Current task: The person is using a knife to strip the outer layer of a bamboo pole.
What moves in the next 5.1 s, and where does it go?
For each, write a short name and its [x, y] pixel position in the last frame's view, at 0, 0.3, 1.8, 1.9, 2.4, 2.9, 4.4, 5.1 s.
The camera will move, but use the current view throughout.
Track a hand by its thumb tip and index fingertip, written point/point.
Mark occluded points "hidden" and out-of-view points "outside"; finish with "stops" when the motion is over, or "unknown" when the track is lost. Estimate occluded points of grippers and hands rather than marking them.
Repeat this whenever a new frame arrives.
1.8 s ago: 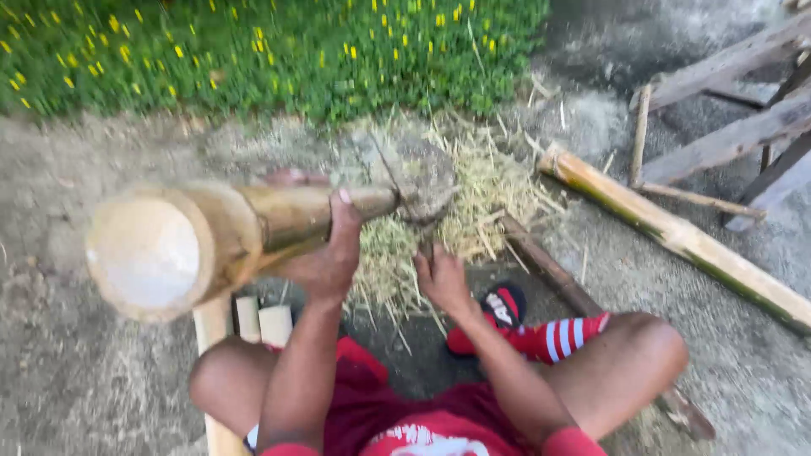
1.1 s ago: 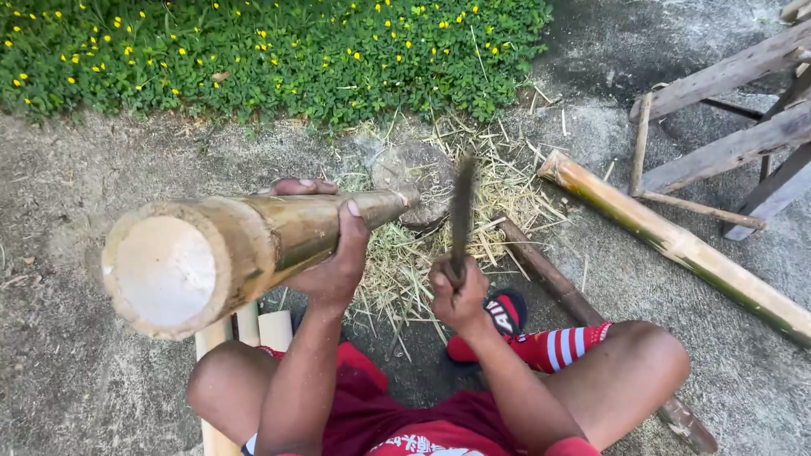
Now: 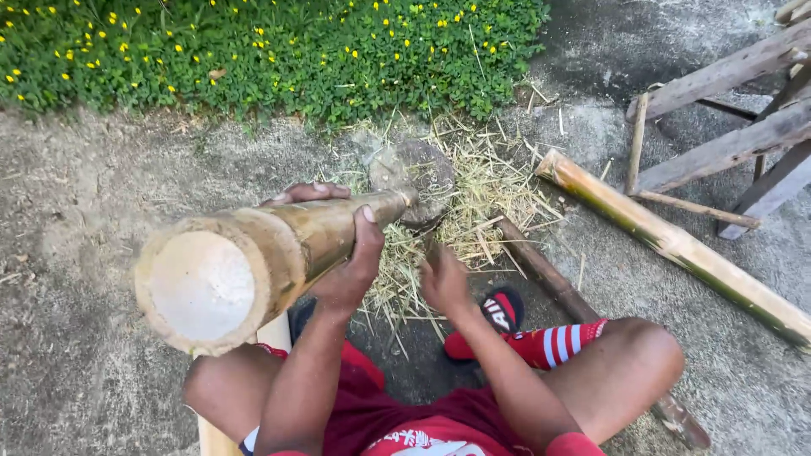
thick bamboo pole: [317, 238] [319, 240] [311, 250] [309, 256] [307, 260] [307, 254] [316, 275] [314, 265]
long knife: [426, 220] [429, 183] [466, 223] [428, 234] [425, 231] [400, 193] [405, 205] [459, 236]
left hand: [365, 216]/[286, 193] [367, 216]/[298, 197] [356, 224]/[279, 208] [355, 231]/[281, 216] [352, 242]/[278, 219] [360, 246]/[289, 218] [366, 252]/[301, 228] [367, 248]/[333, 219]
right hand: [427, 262]/[432, 263] [430, 255]/[432, 257] [439, 274]/[439, 273] [422, 260]/[425, 265] [423, 262]/[428, 255] [422, 258]/[429, 254] [420, 262]/[426, 267] [440, 280]/[441, 275]

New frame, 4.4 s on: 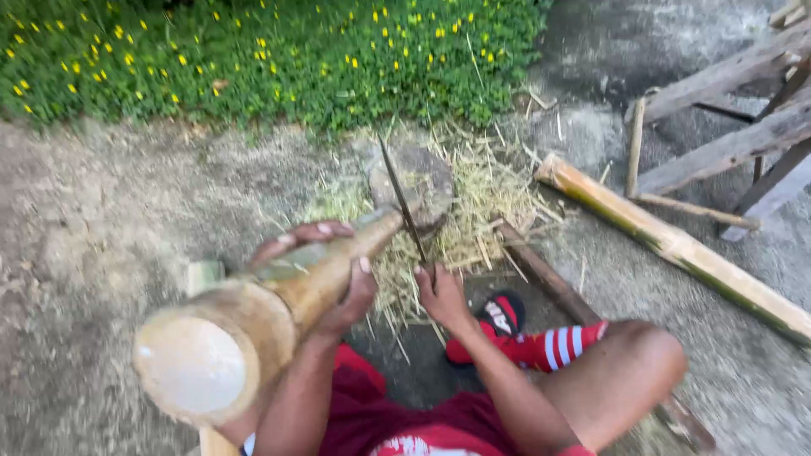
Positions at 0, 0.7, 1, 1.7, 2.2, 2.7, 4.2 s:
thick bamboo pole: [312, 279] [311, 268] [304, 256] [301, 270] [295, 281] [293, 276] [314, 270]
long knife: [403, 205] [458, 236] [401, 182] [424, 201] [424, 218] [400, 201] [418, 210]
left hand: [363, 254]/[296, 232] [364, 250]/[329, 222] [368, 249]/[351, 219] [350, 255]/[273, 228] [347, 270]/[283, 236] [346, 259]/[280, 231] [362, 258]/[301, 230]
right hand: [418, 262]/[425, 267] [438, 280]/[439, 275] [420, 261]/[426, 264] [434, 266]/[431, 263] [425, 269]/[433, 256] [423, 262]/[429, 259] [433, 259]/[437, 266]

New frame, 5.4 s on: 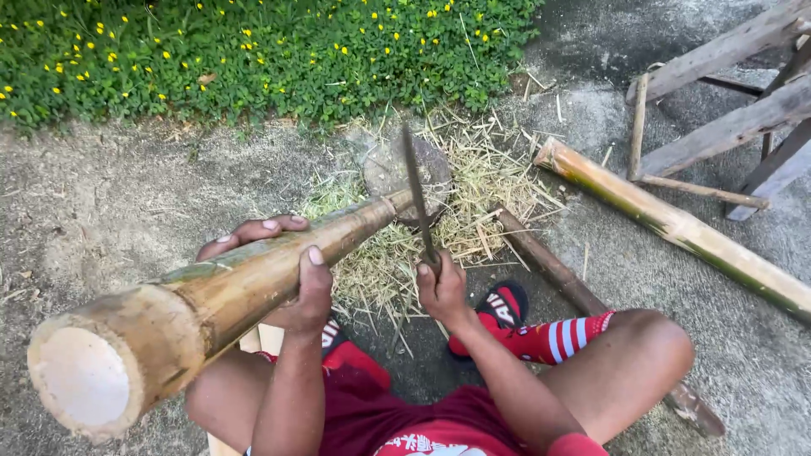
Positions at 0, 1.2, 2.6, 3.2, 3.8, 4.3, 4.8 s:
long knife: [418, 199] [390, 205] [394, 203] [407, 204] [390, 211] [407, 201] [391, 204]

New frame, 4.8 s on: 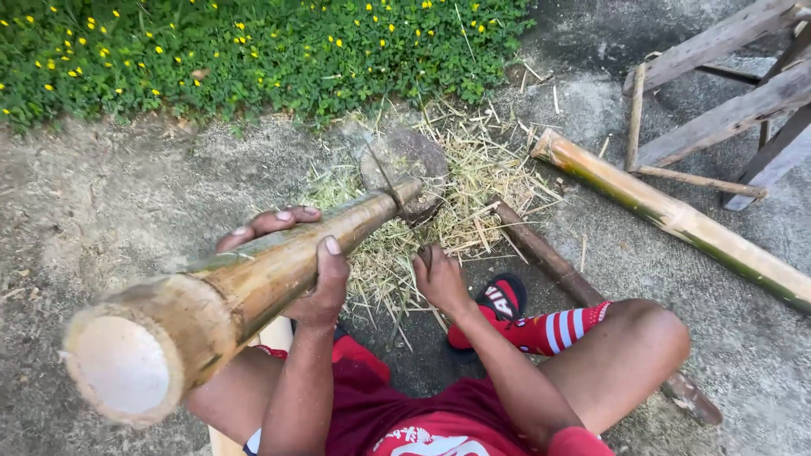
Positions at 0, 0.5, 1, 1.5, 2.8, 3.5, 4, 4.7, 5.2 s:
thick bamboo pole: [279, 267] [274, 265] [280, 270] [282, 265] [258, 260] [253, 261] [264, 274] [228, 226] [214, 255]
long knife: [395, 200] [401, 203] [417, 223] [422, 195] [416, 222] [392, 225] [399, 213] [445, 212] [405, 218]
left hand: [327, 242]/[244, 236] [328, 244]/[246, 236] [330, 242]/[247, 236] [329, 245]/[242, 241] [299, 223]/[204, 240] [294, 225]/[214, 242] [296, 226]/[223, 240] [256, 229]/[177, 190] [235, 270]/[133, 230]
right hand: [420, 257]/[428, 255] [421, 263]/[428, 261] [418, 261]/[426, 263] [436, 256]/[440, 254] [433, 256]/[434, 254] [416, 266]/[420, 261] [421, 270]/[429, 260] [461, 266]/[466, 248] [428, 267]/[428, 246]

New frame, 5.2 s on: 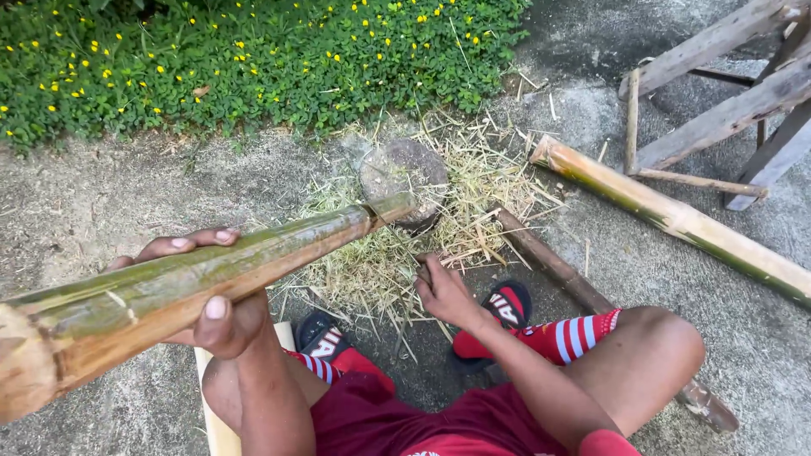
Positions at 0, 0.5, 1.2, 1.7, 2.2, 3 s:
thick bamboo pole: [196, 281] [219, 295] [237, 292] [237, 290] [230, 306] [237, 314]
long knife: [393, 232] [368, 215] [372, 222] [380, 225] [369, 226] [394, 236]
left hand: [217, 296]/[113, 260] [243, 271]/[165, 274] [254, 273]/[176, 277] [257, 274]/[174, 278] [246, 284]/[162, 291] [250, 289]/[175, 295]
right hand: [418, 280]/[417, 259] [400, 262]/[400, 258] [395, 275]/[402, 259] [399, 266]/[401, 266] [394, 268]/[398, 249] [412, 270]/[416, 270]

